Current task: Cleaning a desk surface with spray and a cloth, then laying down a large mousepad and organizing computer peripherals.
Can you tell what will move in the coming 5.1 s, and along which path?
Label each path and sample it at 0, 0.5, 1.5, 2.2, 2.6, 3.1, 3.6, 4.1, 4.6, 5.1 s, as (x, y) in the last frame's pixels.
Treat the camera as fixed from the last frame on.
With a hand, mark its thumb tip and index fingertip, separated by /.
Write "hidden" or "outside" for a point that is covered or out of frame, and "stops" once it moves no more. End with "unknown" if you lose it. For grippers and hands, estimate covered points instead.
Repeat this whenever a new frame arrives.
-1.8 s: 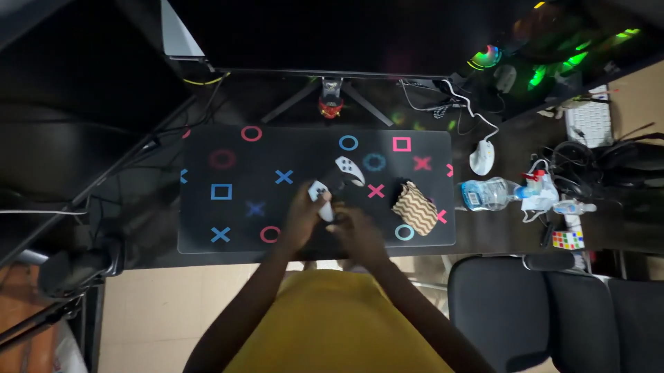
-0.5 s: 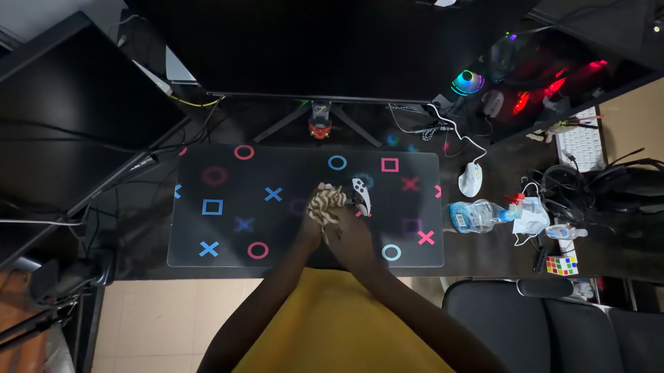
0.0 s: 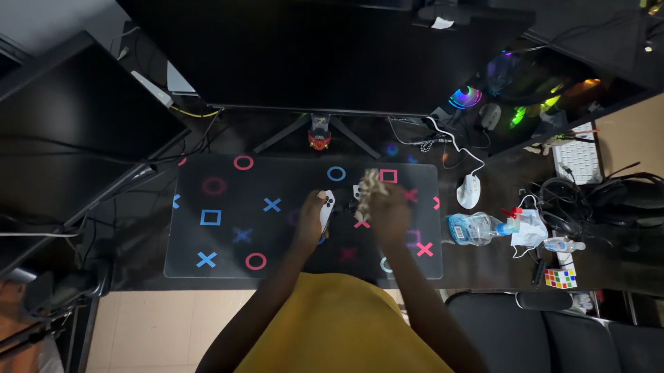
white and black game controller: (341, 205) (343, 209) hidden (332, 189) (324, 172) (325, 130) (323, 130) (321, 130) (321, 122) (321, 122)
brown zigzag-patterned cloth: (370, 192) (387, 185) (333, 205) (379, 207) (373, 231) (373, 231) (373, 231) (373, 231) (375, 221) (376, 222)
left hand: (324, 193)/(331, 198) (323, 196)/(331, 205) (353, 224)/(347, 209) (310, 184)/(318, 195) (302, 163)/(309, 177) (310, 134)/(306, 128) (306, 130)/(303, 124) (300, 137)/(299, 124) (302, 215)/(306, 210) (349, 232)/(355, 233)
right hand: (376, 194)/(382, 188) (390, 188)/(399, 183) (345, 209)/(345, 199) (382, 217)/(385, 207) (334, 180)/(345, 176) (340, 138)/(349, 130) (342, 133)/(346, 133) (339, 139)/(343, 128) (368, 214)/(367, 202) (422, 264)/(424, 247)

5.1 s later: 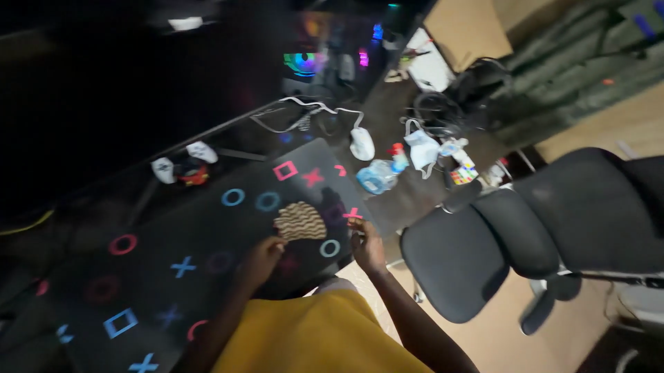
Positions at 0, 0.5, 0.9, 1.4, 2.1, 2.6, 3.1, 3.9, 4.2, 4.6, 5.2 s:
brown zigzag-patterned cloth: (301, 222) (301, 222) (301, 222) (301, 222) (256, 243) (243, 246) (258, 231) (260, 232) (265, 232) (279, 222) (275, 222)
Rubik's cube: (464, 176) (464, 176) (471, 176) (330, 233) (236, 245) (235, 246) (246, 248) (243, 240) (252, 237) (261, 226) (257, 235)
left hand: (279, 247)/(286, 243) (281, 237)/(280, 230) (288, 230)/(282, 224) (327, 235)/(317, 224) (231, 242)/(233, 232) (224, 235)/(240, 234) (228, 236)/(252, 231) (230, 227)/(230, 216) (249, 228)/(241, 214) (254, 226)/(248, 209) (248, 220)/(248, 211)
right hand: (357, 235)/(351, 220) (454, 186)/(458, 177) (465, 181)/(477, 172) (337, 240)/(336, 217) (256, 236)/(262, 223) (239, 235)/(246, 232) (257, 218)/(262, 207) (259, 215)/(261, 211) (259, 226)/(267, 219) (268, 216)/(272, 208) (267, 218)/(270, 203)

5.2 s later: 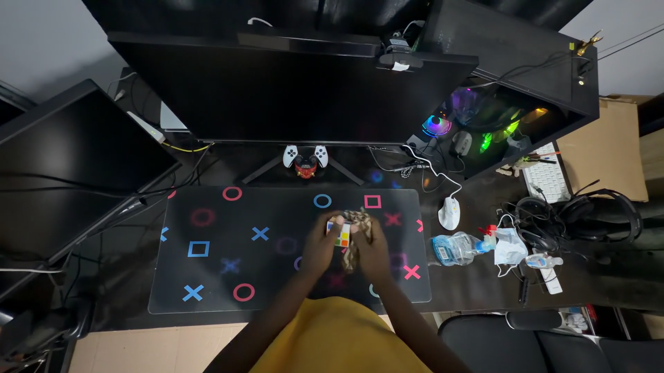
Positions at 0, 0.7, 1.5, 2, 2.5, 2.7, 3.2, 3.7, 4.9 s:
brown zigzag-patterned cloth: (356, 232) (346, 235) (348, 241) (361, 261) stops
Rubik's cube: (338, 234) (334, 233) (336, 242) (324, 236) (323, 238) (327, 239) (313, 221) (275, 175) (275, 174)
left hand: (339, 219)/(339, 213) (329, 214)/(335, 217) (346, 255)/(341, 231) (321, 239)/(319, 230) (317, 233)/(317, 226) (319, 235)/(320, 227) (314, 238)/(306, 211) (284, 185)/(268, 175) (330, 275)/(331, 261)
right hand: (351, 226)/(357, 216) (335, 236)/(354, 217) (348, 237)/(349, 223) (340, 233)/(337, 229) (324, 235)/(327, 224) (329, 237)/(333, 226) (316, 232)/(321, 204) (331, 242)/(338, 221) (454, 287)/(457, 279)

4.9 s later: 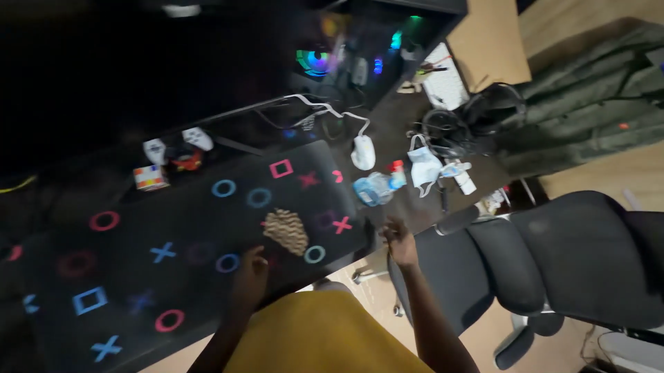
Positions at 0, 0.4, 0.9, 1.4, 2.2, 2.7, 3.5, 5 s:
small clear sanitizer bottle: (454, 169) (458, 171) (464, 180) (377, 208) (187, 268) (184, 245) (208, 255) (205, 162)
left hand: (265, 263)/(261, 247) (300, 244)/(300, 232) (305, 245)/(304, 233) (339, 235)/(335, 218) (207, 257)/(203, 250) (193, 250)/(185, 231) (222, 256)/(210, 233) (208, 288)/(206, 280)
right hand: (385, 227)/(387, 218) (454, 183)/(461, 179) (481, 178)/(481, 177) (385, 193)/(376, 174) (177, 263)/(176, 241) (183, 247)/(187, 226) (214, 252)/(205, 239) (202, 161)/(227, 151)

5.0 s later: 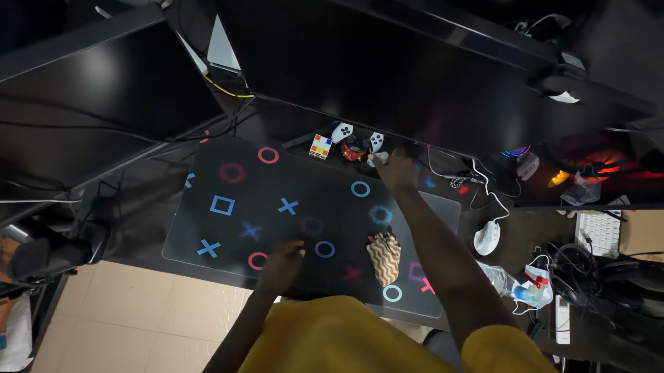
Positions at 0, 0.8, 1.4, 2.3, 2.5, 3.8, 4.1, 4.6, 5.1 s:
white wired mouse: (487, 237) (487, 237) (487, 237) (487, 237) (487, 237) (591, 247) (495, 267) (326, 237) (343, 230)
left hand: (303, 252)/(303, 244) (297, 252)/(297, 243) (298, 251)/(299, 241) (396, 264)/(397, 261) (417, 280)/(413, 274) (388, 266)/(397, 262) (421, 252)/(431, 259) (325, 213)/(317, 220) (345, 216)/(341, 219)
right hand: (374, 155)/(392, 159) (385, 169)/(389, 158) (391, 200)/(397, 182) (515, 339)/(520, 328) (557, 325)/(550, 318) (591, 257)/(594, 236) (490, 293)/(513, 259) (369, 272)/(375, 273) (339, 253)/(361, 232)

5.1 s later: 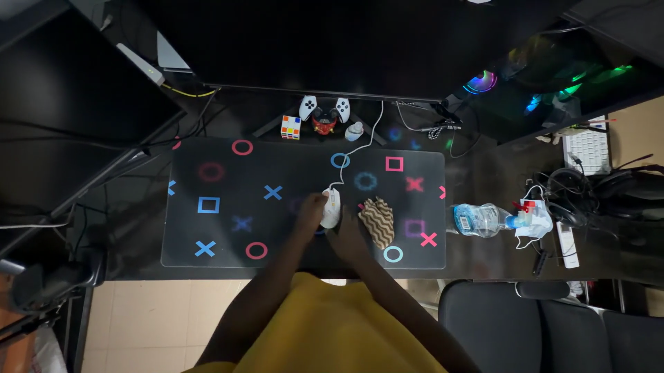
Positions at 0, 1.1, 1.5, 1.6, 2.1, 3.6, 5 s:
brown zigzag-patterned cloth: (378, 221) (378, 221) (378, 221) (378, 221) (412, 230) (417, 253) (417, 253)
white wired mouse: (330, 208) (382, 171) stops
white keyboard: (586, 147) (586, 147) (586, 147) (586, 147) (586, 147) (597, 127) outside
left hand: (330, 194)/(328, 199) (321, 224)/(319, 223) (323, 223)/(323, 222) (324, 225)/(323, 223) (350, 233)/(348, 229) unknown
right hand: (328, 229)/(346, 205) (374, 180)/(396, 166) (371, 182)/(398, 168) (373, 190)/(402, 179) (408, 243)/(421, 226) (580, 137)/(606, 137) outside

